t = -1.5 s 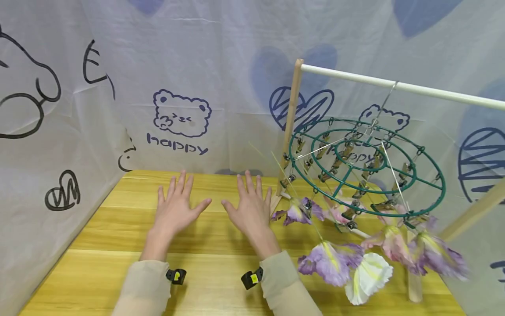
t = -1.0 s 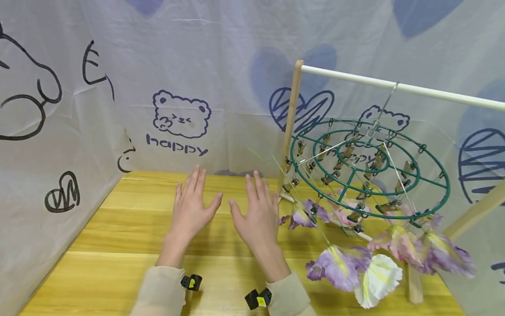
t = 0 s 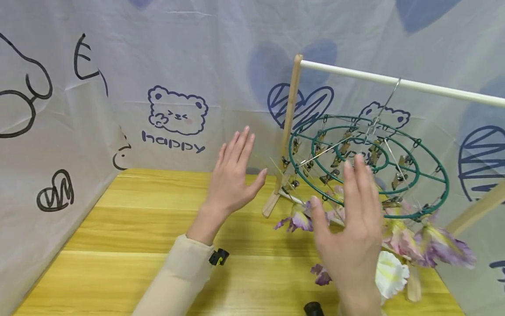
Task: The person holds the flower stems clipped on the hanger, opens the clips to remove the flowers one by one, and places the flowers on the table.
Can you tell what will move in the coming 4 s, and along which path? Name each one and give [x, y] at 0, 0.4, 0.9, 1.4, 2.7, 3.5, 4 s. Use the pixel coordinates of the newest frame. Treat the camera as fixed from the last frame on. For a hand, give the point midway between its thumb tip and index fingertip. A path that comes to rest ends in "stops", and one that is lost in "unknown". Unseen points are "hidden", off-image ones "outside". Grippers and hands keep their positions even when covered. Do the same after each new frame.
wooden rack with white rail: [398, 83] [398, 83] [398, 83] [398, 83] [399, 83] [333, 72] [294, 64]
green round clip hanger: [368, 162] [368, 162] [368, 162] [368, 162] [359, 160] [309, 150] [277, 143]
purple artificial flower: [442, 241] [442, 241] [442, 241] [442, 241] [439, 243] [373, 228] [338, 215]
pink artificial flower: [402, 239] [402, 239] [402, 239] [402, 239] [386, 240] [335, 229] [304, 217]
left hand: [258, 152] [275, 140] [280, 126] [286, 126] [278, 126] [231, 127] [203, 125]
right hand: [324, 179] [393, 165] [465, 155] [497, 165] [489, 174] [413, 144] [372, 127]

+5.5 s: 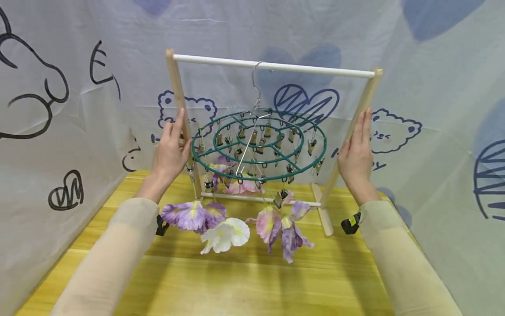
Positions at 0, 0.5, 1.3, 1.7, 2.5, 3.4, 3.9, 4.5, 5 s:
left hand: [188, 127] [190, 128] [184, 141] [183, 153] [211, 181] [271, 209] [271, 198] [271, 189] [273, 191]
right hand: [349, 127] [352, 133] [348, 147] [336, 158] [306, 187] [284, 195] stops

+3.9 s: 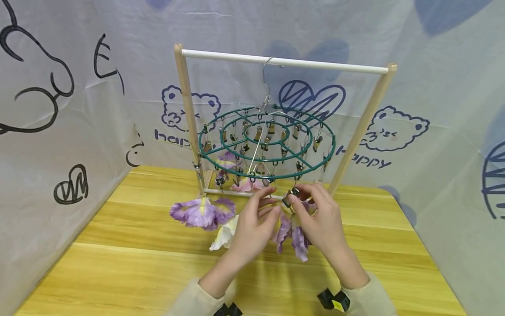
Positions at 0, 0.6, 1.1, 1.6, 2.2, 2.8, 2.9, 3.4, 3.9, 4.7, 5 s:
purple artificial flower: [299, 239] [297, 238] [298, 238] [297, 239] [296, 240] [292, 242] [293, 243] [292, 249] [288, 255] [281, 268] [275, 269]
left hand: [275, 195] [275, 186] [276, 188] [278, 189] [278, 190] [283, 194] [284, 195] [284, 199] [282, 203] [278, 219] [275, 221]
right hand: [288, 191] [290, 192] [288, 194] [290, 197] [293, 197] [296, 196] [298, 196] [302, 195] stops

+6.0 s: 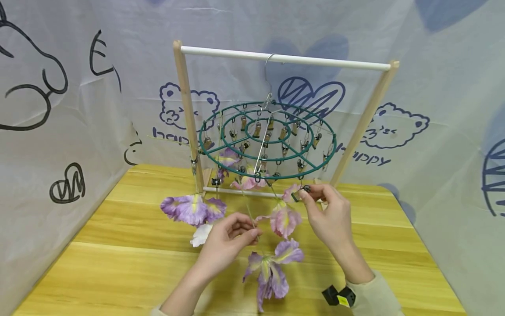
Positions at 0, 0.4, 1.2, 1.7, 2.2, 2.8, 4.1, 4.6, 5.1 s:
purple artificial flower: [266, 264] [248, 265] [198, 261] [170, 260] [153, 257] [145, 256] [150, 259] stops
left hand: [256, 226] [238, 225] [200, 218] [175, 218] [166, 214] [166, 216] [169, 224] [167, 223] [153, 214]

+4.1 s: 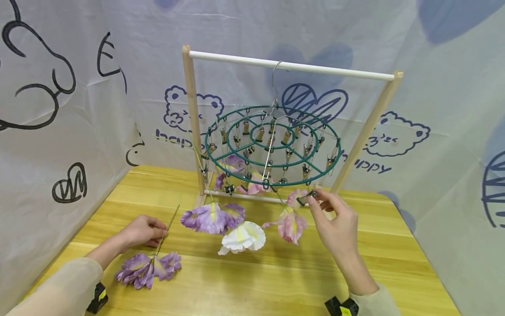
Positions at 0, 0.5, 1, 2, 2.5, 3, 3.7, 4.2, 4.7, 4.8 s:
left hand: [169, 227] [168, 226] [153, 216] [179, 200] [226, 203] [255, 196] [261, 175] stops
right hand: [306, 193] [308, 191] [308, 192] [290, 200] [279, 200] [281, 191] [279, 179] [276, 181] stops

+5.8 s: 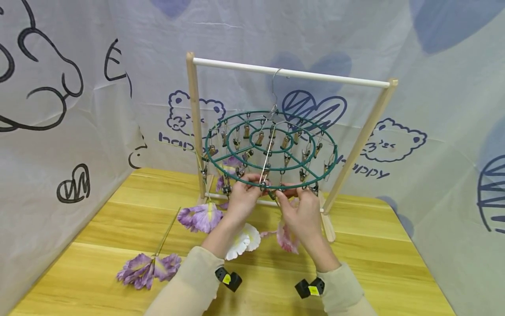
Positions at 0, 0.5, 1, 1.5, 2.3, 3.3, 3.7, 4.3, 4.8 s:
pink artificial flower: [286, 236] [284, 237] [284, 237] [282, 239] [281, 248] [281, 266] [285, 269] [287, 275] [281, 278]
left hand: [263, 180] [262, 181] [263, 181] [263, 184] [264, 192] [266, 209] [267, 215] [266, 222] [261, 224]

